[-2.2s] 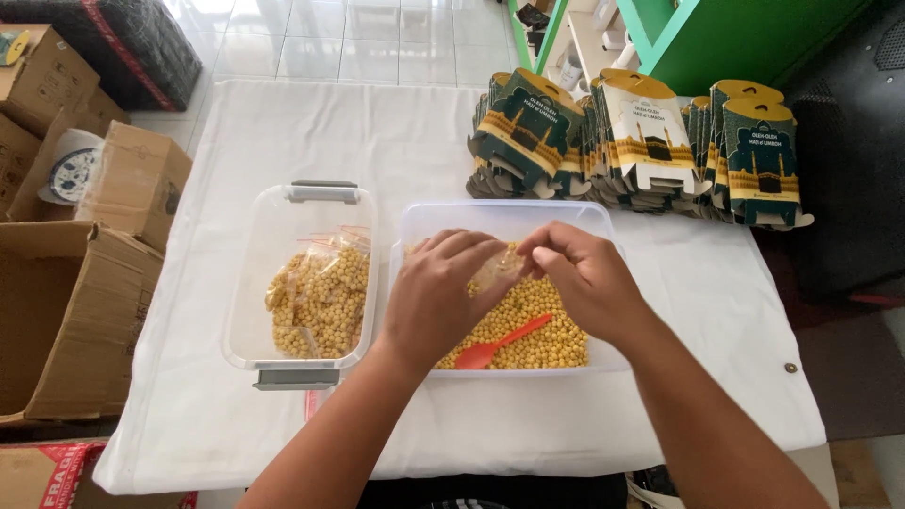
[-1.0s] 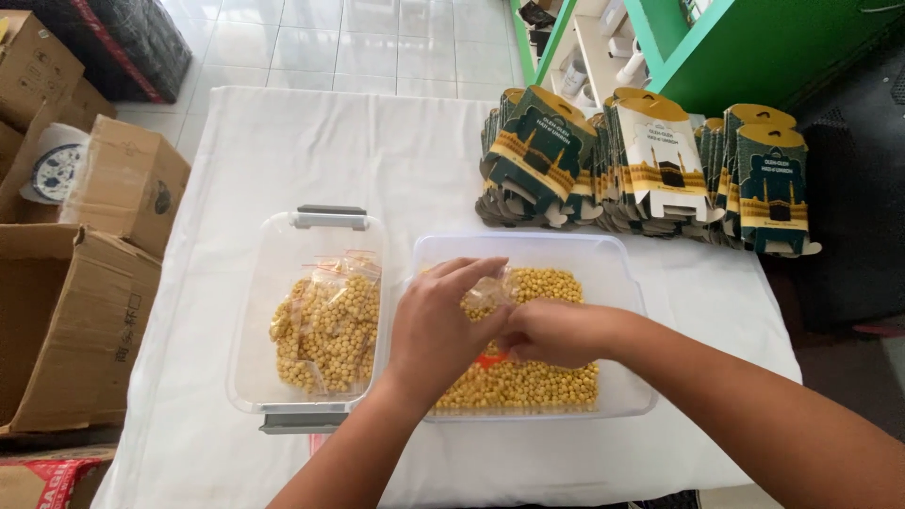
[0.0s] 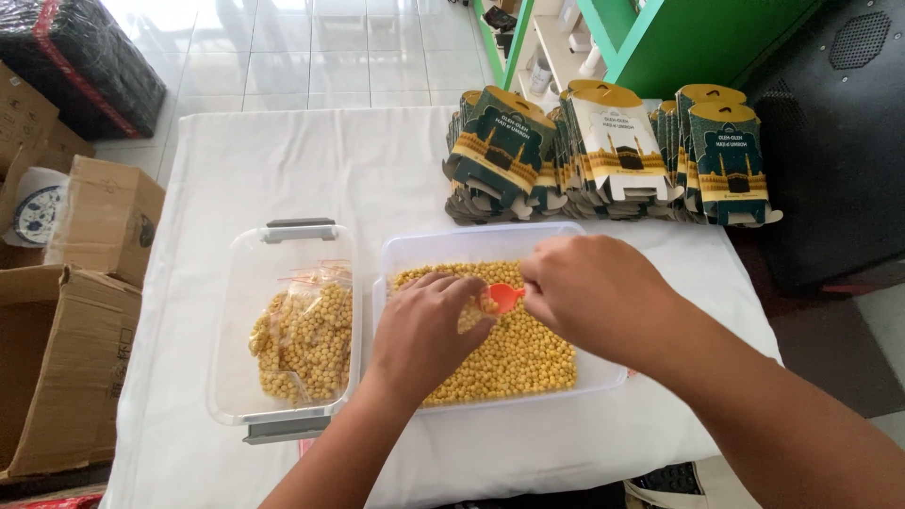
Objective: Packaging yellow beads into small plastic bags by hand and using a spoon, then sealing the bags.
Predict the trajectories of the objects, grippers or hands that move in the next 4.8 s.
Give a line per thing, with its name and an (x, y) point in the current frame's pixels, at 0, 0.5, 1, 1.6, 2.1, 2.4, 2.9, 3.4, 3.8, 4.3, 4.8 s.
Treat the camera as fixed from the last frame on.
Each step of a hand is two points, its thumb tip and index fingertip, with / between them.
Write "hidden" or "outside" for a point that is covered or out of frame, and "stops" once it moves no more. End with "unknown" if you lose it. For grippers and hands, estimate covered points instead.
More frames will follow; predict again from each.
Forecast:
red plastic spoon: (515, 294) (490, 328) (489, 376) (534, 318) (520, 302) (528, 284) (478, 366) (488, 380) (519, 340) (521, 298) (507, 318)
small clear zip bag: (475, 310) (466, 290) (463, 295) (469, 308) (477, 315) (469, 304) (464, 298) (464, 299) (467, 306) (478, 311) (469, 293)
left hand: (493, 322)/(482, 289) (480, 300)/(468, 263) (478, 310)/(471, 274) (476, 321)/(473, 291) (486, 328)/(476, 298) (487, 316)/(473, 288) (482, 307)/(467, 277) (482, 308)/(466, 279) (484, 319)/(473, 286) (483, 320)/(476, 287) (489, 300)/(460, 287)
right hand: (527, 287)/(553, 305) (518, 315)/(514, 326) (515, 368)/(510, 376) (560, 301)/(554, 316) (537, 302)/(556, 315) (556, 269)/(567, 296) (503, 354)/(502, 361) (511, 370)/(515, 378) (547, 333)/(542, 340) (532, 289)/(551, 309) (537, 315)/(536, 329)

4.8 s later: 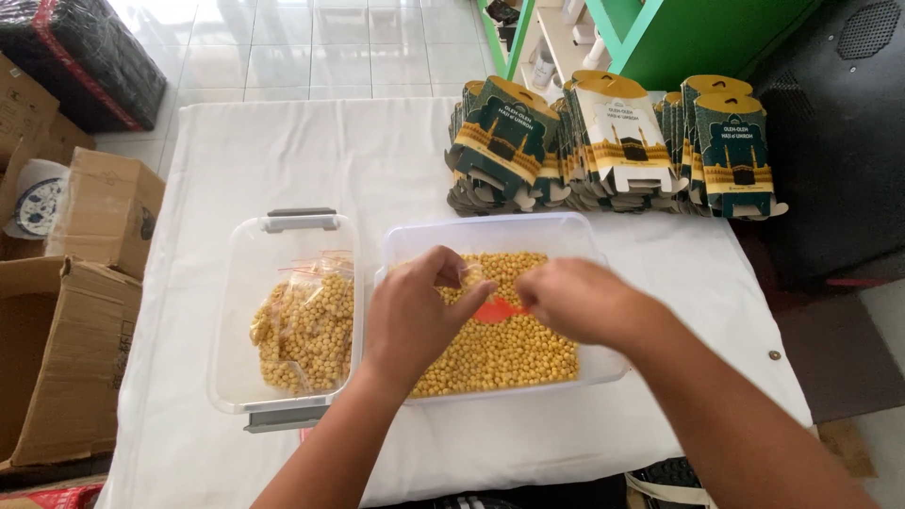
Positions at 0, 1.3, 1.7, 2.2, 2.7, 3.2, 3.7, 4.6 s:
red plastic spoon: (506, 308) (484, 359) stops
small clear zip bag: (468, 283) (485, 289) (490, 295) (487, 297) (488, 300) (490, 306) (481, 295) (308, 295)
left hand: (488, 290)/(460, 277) (469, 272)/(472, 271) (476, 275)/(476, 279) (477, 281)/(478, 282) (480, 283)/(481, 281) (485, 287)/(485, 287) (467, 276)/(468, 278) (281, 257)/(279, 235)
right hand: (537, 306)/(535, 321) (505, 270)/(504, 273) (506, 274)/(505, 279) (495, 281)/(498, 278) (493, 281)/(494, 285) (489, 284)/(493, 289) (497, 274)/(499, 286) (492, 277)/(501, 277)

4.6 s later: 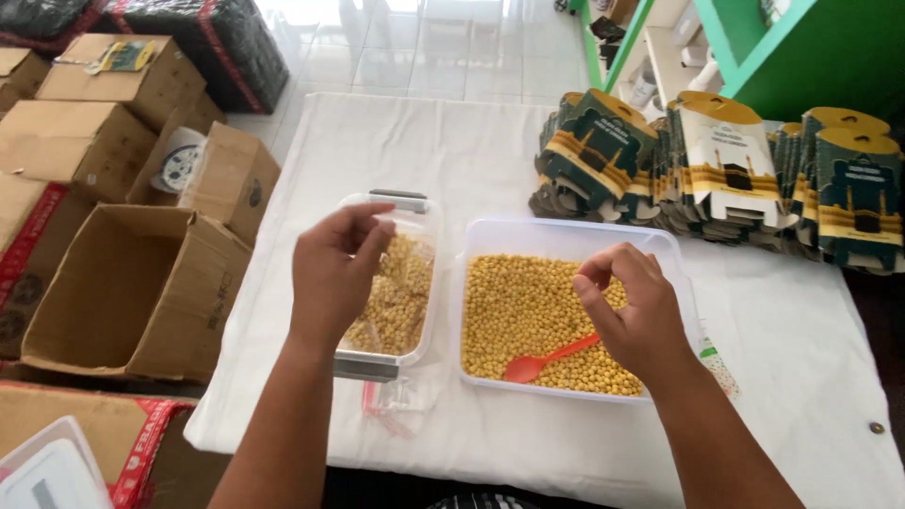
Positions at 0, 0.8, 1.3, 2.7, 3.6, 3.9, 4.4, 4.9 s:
small clear zip bag: hidden (395, 409) (390, 404) (577, 281) (560, 293) (551, 280) (543, 277) (547, 287)
left hand: (387, 227)/(389, 208) (378, 419)/(384, 411) (393, 416)/(382, 424) (568, 308)/(566, 297) (553, 302)/(547, 303) (559, 315)/(552, 316) (555, 301)/(549, 311) (552, 307)/(541, 316)
right hand: (575, 277)/(583, 280) (566, 301)/(575, 297) (561, 302)/(567, 306) (568, 292)/(567, 311) (564, 301)/(569, 312) (563, 299)/(559, 305) (554, 294)/(552, 300) (554, 302)/(558, 312)

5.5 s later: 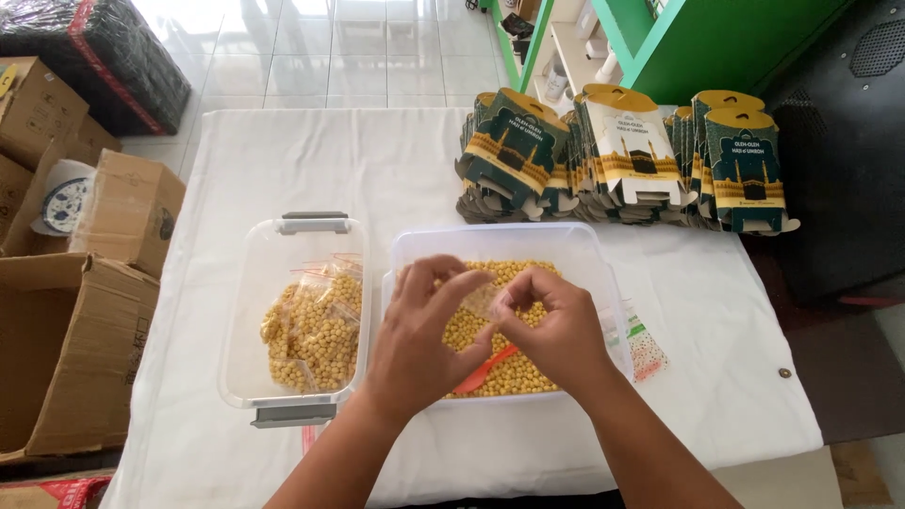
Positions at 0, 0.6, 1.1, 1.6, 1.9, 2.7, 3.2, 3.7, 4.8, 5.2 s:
red plastic spoon: (485, 368) (485, 368) (484, 370) (470, 347) (474, 371) (536, 300) (538, 279) (489, 380) (529, 311) (526, 294)
small clear zip bag: (481, 301) (488, 306) (459, 300) (461, 289) (460, 296) (475, 317) (464, 308) (464, 298) (478, 324) (465, 309)
left hand: (487, 328)/(490, 275) (493, 327)/(499, 301) (483, 306)/(475, 276) (477, 302)/(464, 261) (479, 307)/(469, 268) (491, 329)/(485, 292) (488, 309)/(475, 280) (481, 306)/(469, 276) (494, 338)/(487, 304) (486, 315)/(473, 288)
right hand: (497, 310)/(504, 311) (482, 314)/(500, 321) (502, 349)/(495, 342) (481, 354)/(487, 352) (495, 378)/(494, 376) (554, 299)/(565, 316) (571, 271)/(567, 281) (509, 371)/(506, 375) (539, 301)/(560, 324) (560, 290)/(558, 302)

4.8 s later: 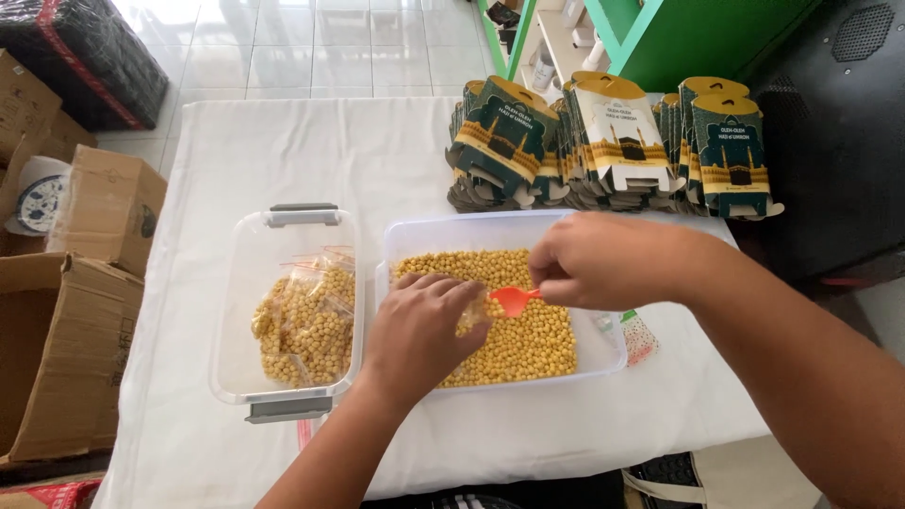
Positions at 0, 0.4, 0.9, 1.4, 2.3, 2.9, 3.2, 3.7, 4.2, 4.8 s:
red plastic spoon: (523, 296) (521, 280) (463, 345) (475, 369) (481, 342) (505, 356) (534, 298) (512, 284) (505, 348) (498, 343)
small clear zip bag: (472, 311) (459, 296) (456, 284) (456, 280) (457, 296) (460, 300) (461, 302) (464, 307) (467, 297) (478, 288)
left hand: (488, 324)/(481, 291) (481, 302)/(467, 275) (474, 286)/(460, 263) (472, 285)/(457, 266) (472, 300)/(462, 274) (474, 304)/(464, 279) (475, 310)/(467, 281) (476, 311)/(472, 280) (480, 289)/(458, 293) (467, 281)/(468, 275)
right hand: (533, 285)/(554, 308) (553, 275)/(551, 287) (486, 340)/(486, 343) (498, 368)/(495, 369) (501, 340)/(502, 341) (526, 351)/(524, 356) (563, 289)/(564, 309) (527, 272)/(555, 297) (508, 344)/(513, 311) (488, 276)/(490, 272)

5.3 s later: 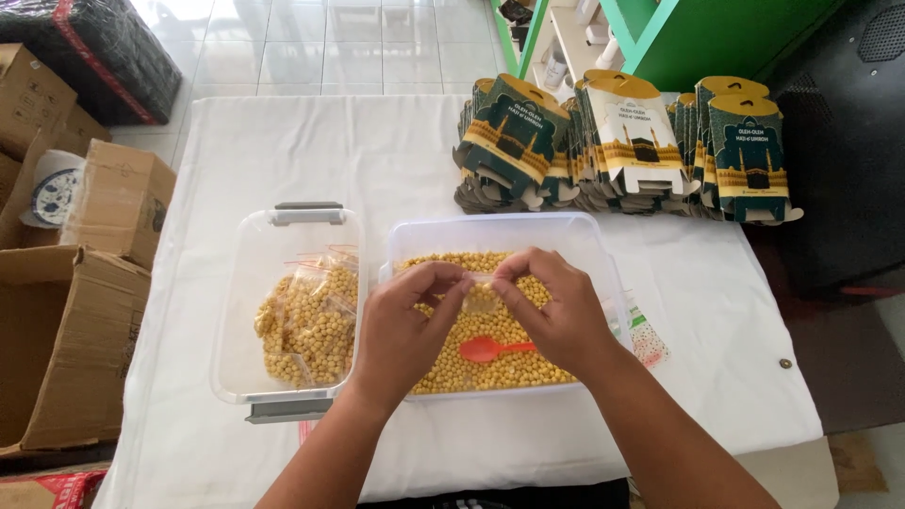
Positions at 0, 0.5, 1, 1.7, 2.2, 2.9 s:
small clear zip bag: (481, 298) (482, 305) (481, 308) (489, 299) (482, 308) (296, 293)
left hand: (466, 285)/(470, 278) (476, 291)/(481, 290) (476, 291)/(477, 292) (469, 289)/(467, 290) (470, 291)/(477, 296) (286, 306)/(272, 269)
right hand: (497, 283)/(496, 284) (488, 294)/(487, 294) (485, 295)/(487, 298) (509, 280)/(508, 288) (490, 294)/(493, 299) (487, 292)/(501, 302)

